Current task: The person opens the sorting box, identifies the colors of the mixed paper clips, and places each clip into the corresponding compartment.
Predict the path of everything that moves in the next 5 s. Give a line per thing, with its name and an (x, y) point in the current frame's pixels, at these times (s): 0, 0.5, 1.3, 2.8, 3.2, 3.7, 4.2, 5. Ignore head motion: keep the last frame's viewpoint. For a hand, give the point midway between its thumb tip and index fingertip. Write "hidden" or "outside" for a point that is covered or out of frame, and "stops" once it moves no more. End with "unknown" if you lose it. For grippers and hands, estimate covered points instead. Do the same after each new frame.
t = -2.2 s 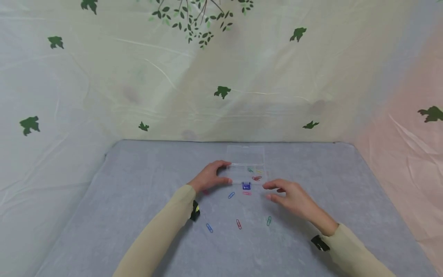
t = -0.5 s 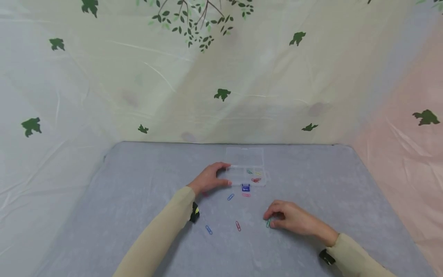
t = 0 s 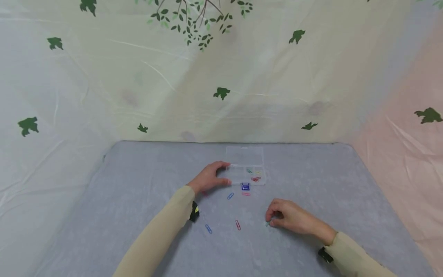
green paper clip: (267, 223) (268, 218) (266, 186) (250, 170) stops
right hand: (268, 223) (271, 217) (269, 187) (254, 169) (257, 170) (266, 171) (260, 174) (259, 175)

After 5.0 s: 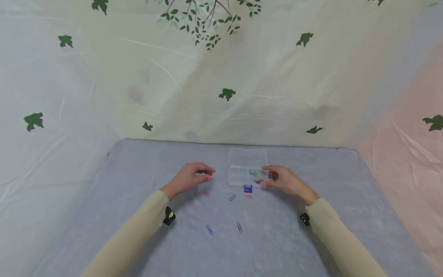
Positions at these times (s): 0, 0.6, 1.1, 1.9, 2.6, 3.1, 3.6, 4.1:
pink paper clip: (206, 193) (207, 194) (207, 194) (215, 187) (227, 180) (235, 177) (236, 179) (237, 179)
left hand: (214, 175) (210, 191) (208, 194) (215, 186) (227, 178) (235, 176) (238, 178) (238, 178)

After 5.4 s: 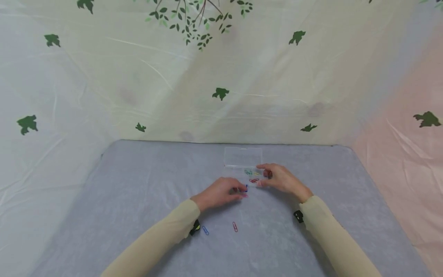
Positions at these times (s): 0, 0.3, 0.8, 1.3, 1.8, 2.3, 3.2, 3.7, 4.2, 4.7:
pink paper clip: (244, 195) (245, 196) (244, 198) (243, 200) (242, 201) (239, 190) (234, 178) (233, 180) stops
left hand: (245, 194) (246, 196) (246, 199) (244, 201) (243, 200) (239, 189) (235, 177) (236, 178) (229, 171) (228, 172)

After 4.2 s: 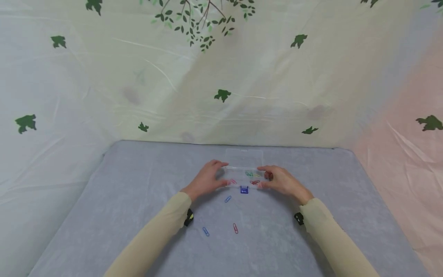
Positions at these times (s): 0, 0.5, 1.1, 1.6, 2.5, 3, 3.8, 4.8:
blue paper clip: (228, 199) (228, 199) (228, 199) (228, 199) (228, 199) (228, 201) (235, 191) (239, 170)
right hand: (259, 177) (259, 177) (265, 173) (248, 189) (228, 200) (230, 203) (238, 192) (242, 170)

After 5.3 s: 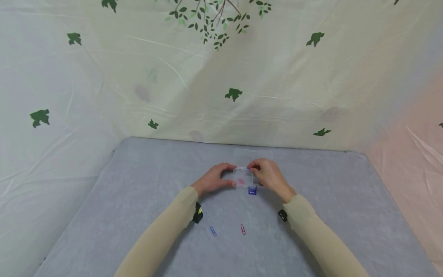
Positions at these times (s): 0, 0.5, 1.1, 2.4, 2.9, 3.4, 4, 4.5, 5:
blue paper clip: (213, 231) (213, 231) (213, 231) (213, 231) (217, 230) (221, 229) (222, 233) (224, 228) (234, 210)
right hand: (250, 169) (251, 170) (243, 184) (213, 231) (214, 234) (218, 232) (223, 233) (226, 226) (235, 210)

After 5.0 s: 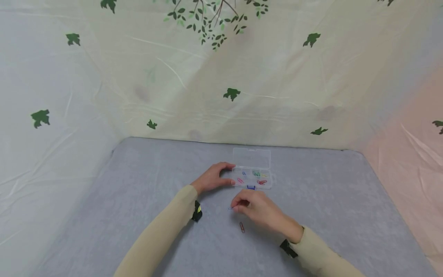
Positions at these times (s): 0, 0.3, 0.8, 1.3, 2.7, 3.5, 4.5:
blue paper clip: (232, 209) (240, 192) (247, 174) stops
right hand: (234, 210) (241, 194) (249, 175) (251, 168) (250, 174) (240, 214) (243, 229)

